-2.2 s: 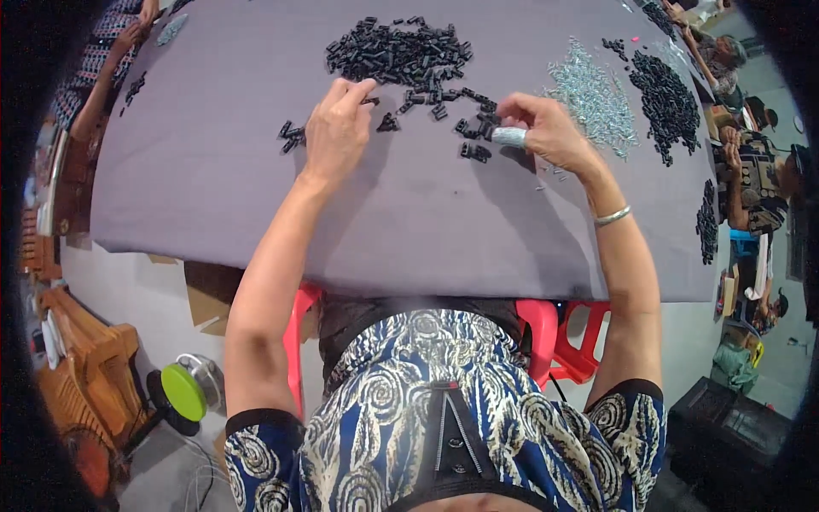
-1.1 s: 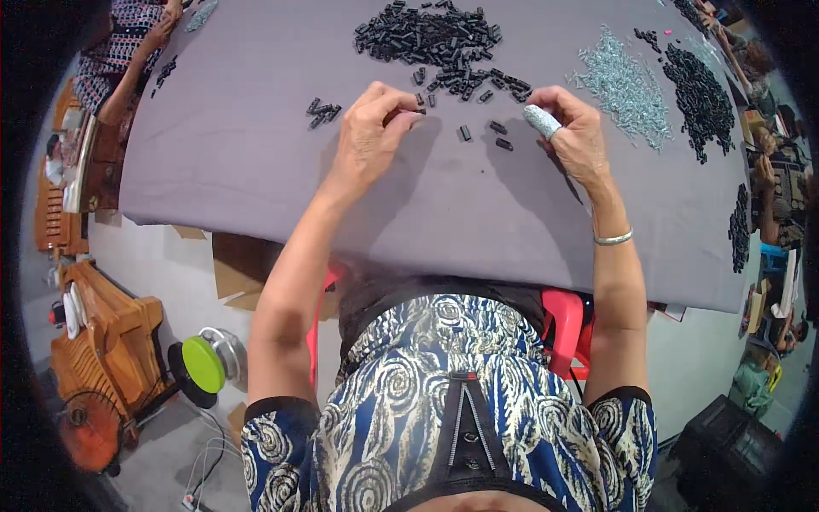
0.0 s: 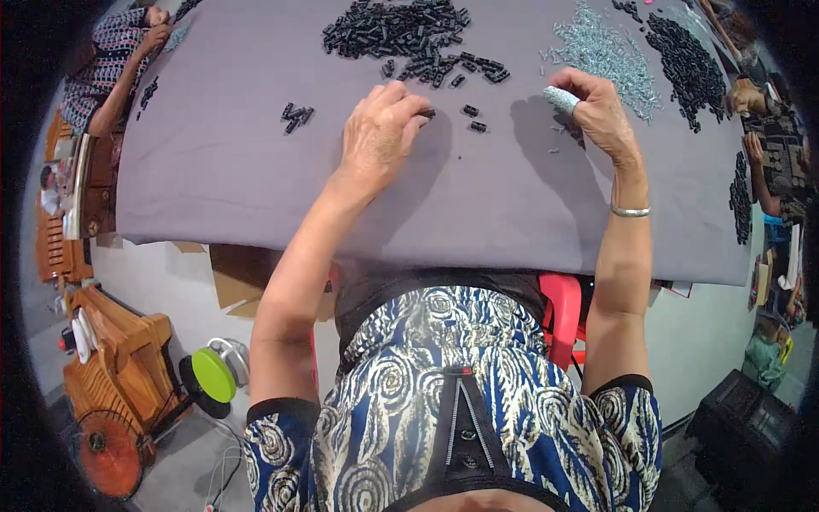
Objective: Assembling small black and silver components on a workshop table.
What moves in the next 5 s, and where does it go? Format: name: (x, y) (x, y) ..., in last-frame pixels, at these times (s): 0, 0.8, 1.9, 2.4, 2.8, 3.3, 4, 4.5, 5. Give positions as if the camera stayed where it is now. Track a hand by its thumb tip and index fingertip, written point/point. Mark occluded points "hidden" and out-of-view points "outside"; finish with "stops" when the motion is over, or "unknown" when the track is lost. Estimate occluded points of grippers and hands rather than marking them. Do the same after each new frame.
black plastic tube: (427, 114) (422, 102) (423, 154) (421, 143) (414, 137) (399, 138) (380, 127) (383, 128) (388, 134)
left hand: (419, 120)/(424, 104) (415, 108)/(417, 92) (416, 163)/(422, 145) (419, 153)/(421, 140) (414, 146)/(417, 135) (405, 147)/(405, 136) (388, 135)/(385, 123) (391, 137)/(388, 124) (395, 142)/(391, 130)
right hand: (549, 93)/(552, 93) (555, 90)/(556, 91) (556, 150)/(559, 139) (465, 125)/(471, 126) (425, 131)/(428, 132) (426, 135)/(430, 132) (424, 97)/(409, 94) (411, 121)/(406, 116) (413, 130)/(407, 119)

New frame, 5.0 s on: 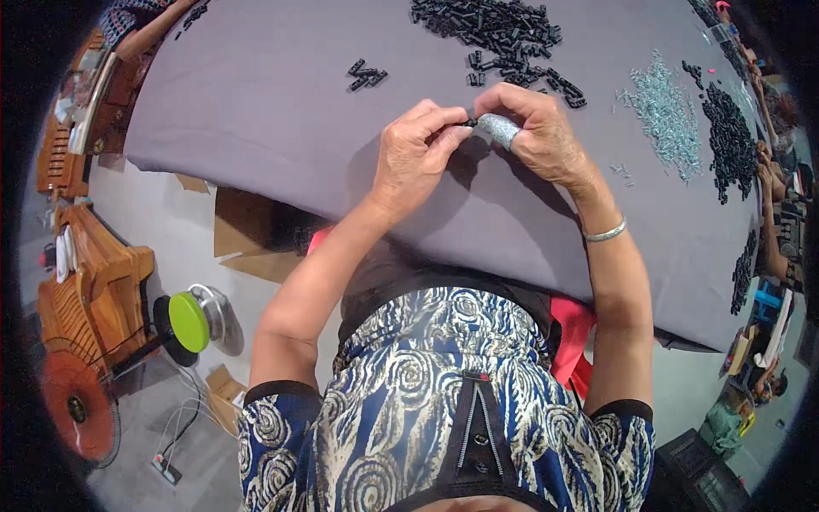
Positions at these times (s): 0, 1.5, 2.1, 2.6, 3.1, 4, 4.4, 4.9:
black plastic tube: (466, 123) hidden (376, 92) stops
black plastic tube: hidden hidden hidden (469, 61) (467, 61) (478, 84) (481, 90) (481, 97)
left hand: (463, 132)/(463, 118) (485, 146)/(486, 123) (370, 82)/(367, 65) (448, 65)/(459, 47) (460, 70)/(470, 55) (467, 83)/(471, 61) (474, 89)/(475, 68) (474, 99)/(479, 82)
right hand: (487, 126)/(483, 113) (497, 112)/(471, 142) (570, 60)/(558, 70) (559, 60)/(552, 72) (551, 63)/(544, 70) (519, 94)/(512, 76) (490, 104)/(494, 87) (485, 107)/(493, 94)

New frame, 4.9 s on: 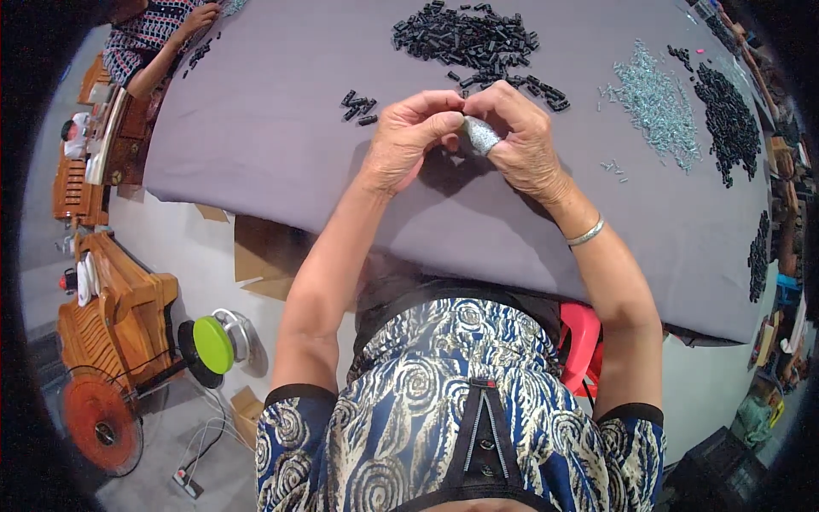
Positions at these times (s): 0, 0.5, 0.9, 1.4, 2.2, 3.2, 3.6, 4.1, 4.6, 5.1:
black plastic tube: (462, 114) (461, 112) (463, 121) (468, 126) (448, 117) (448, 121) (453, 129) (463, 135) (462, 135) (452, 128)
left hand: (457, 116)/(461, 99) (457, 119)/(456, 105) (462, 131)/(466, 110) (462, 132)/(466, 117) (447, 125)/(450, 116) (445, 131)/(445, 118) (451, 136)/(453, 125) (460, 143)/(464, 131) (458, 145)/(462, 133) (453, 138)/(456, 126)
right hand: (468, 123)/(473, 110) (475, 113)/(475, 111) (475, 119)/(476, 129) (481, 128)/(478, 135) (491, 95)/(474, 86) (604, 148)/(603, 137) (598, 153)/(604, 146) (476, 124)/(478, 125) (471, 129)/(470, 130) (516, 105)/(510, 101)

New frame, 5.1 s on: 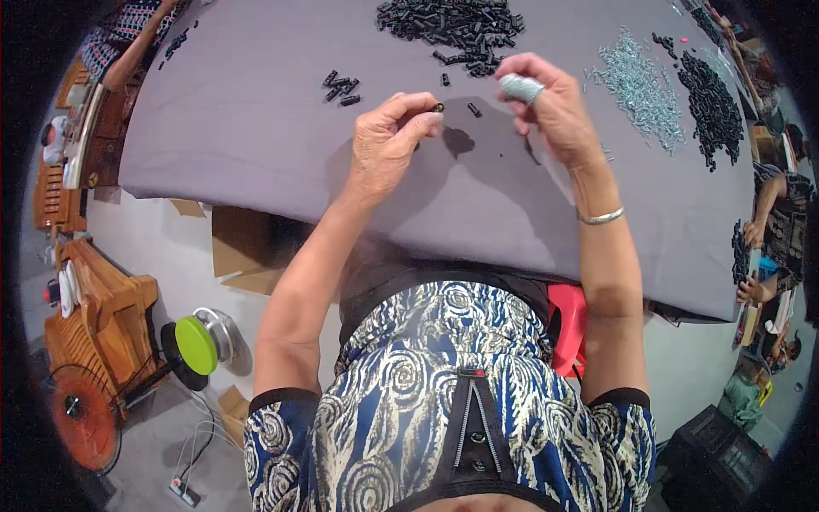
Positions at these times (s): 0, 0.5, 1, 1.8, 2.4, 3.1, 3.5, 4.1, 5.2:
black plastic tube: (436, 108) (433, 103) (442, 109) (446, 116) (449, 114) (472, 126) (430, 112) (388, 100) (375, 103)
small black plastic cap: (475, 110) (472, 107) (463, 103) (455, 116) (454, 112) hidden hidden hidden hidden
left hand: (436, 118)/(440, 106) (432, 112)/(433, 102) (440, 117)/(444, 108) (442, 125)/(446, 110) (443, 123)/(449, 113) (472, 142)/(474, 121) (471, 142)/(469, 122) (394, 105)/(392, 97) (369, 78)/(371, 63)
right hand: (502, 85)/(496, 81) (488, 114)/(482, 104) (473, 113)/(470, 105) (475, 121)/(466, 106) (470, 117)/(460, 99) (490, 119)/(464, 136) (486, 113)/(452, 136) (457, 144)/(470, 162) (427, 161)/(469, 151)

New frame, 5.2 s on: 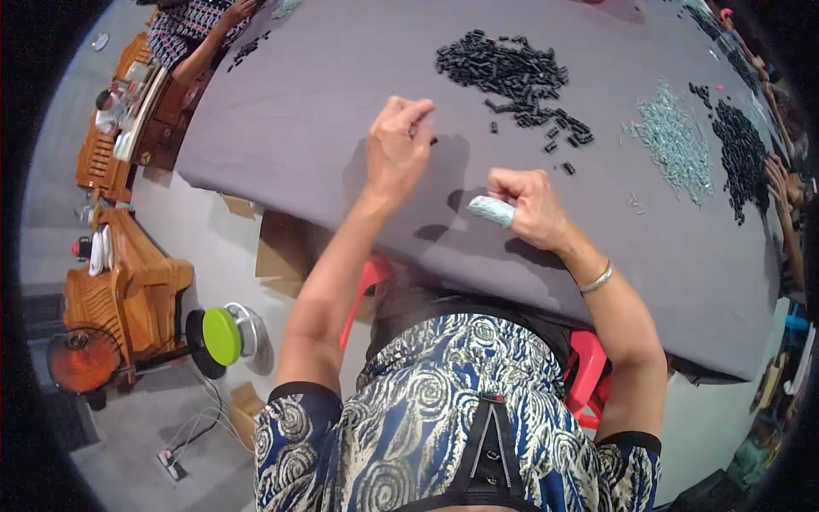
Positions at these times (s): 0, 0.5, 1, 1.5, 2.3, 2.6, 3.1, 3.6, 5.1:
small black plastic piece: hidden (494, 108) (500, 129) (495, 156) hidden hidden (515, 177) stops
left hand: (428, 119)/(430, 106) (486, 110)/(498, 97) (489, 138)/(495, 113) (489, 163)/(494, 134) (492, 174)/(501, 159) (486, 168)/(494, 158) (504, 179)/(504, 167) (502, 175)/(504, 158) (490, 162)/(493, 152)
right hand: (472, 203)/(512, 198) (467, 220)/(501, 213) (510, 158)/(514, 166) (507, 159)/(509, 166) (502, 164)/(506, 177) (502, 158)/(502, 163) (593, 131)/(593, 123) (573, 146)/(572, 136) (545, 162)/(545, 159)

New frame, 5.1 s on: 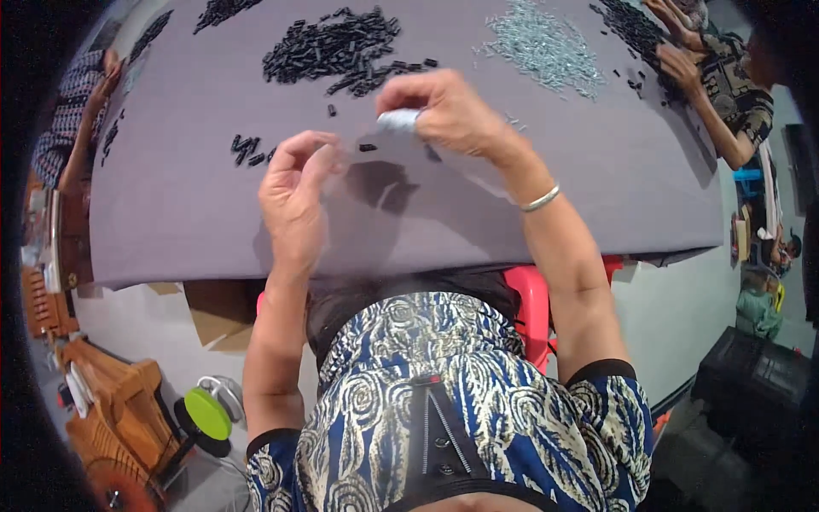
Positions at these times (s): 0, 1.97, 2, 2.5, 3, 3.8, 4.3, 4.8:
black plastic tube: hidden (362, 153) (363, 153) (345, 146) (314, 132) (350, 144) (354, 146) (356, 148)
left hand: (328, 149)/(328, 136) (369, 167)/(368, 150) (368, 166)/(367, 150) (348, 156)/(349, 141) (312, 140)/(312, 127) (349, 152)/(349, 139) (356, 155)/(352, 140) (358, 157)/(361, 148)
right hand: (388, 121)/(389, 118) (366, 135)/(366, 134) (366, 135)/(365, 134) (362, 150)/(354, 137) (398, 105)/(391, 96) (393, 130)/(368, 120) (369, 135)/(360, 132) (373, 143)/(363, 133)

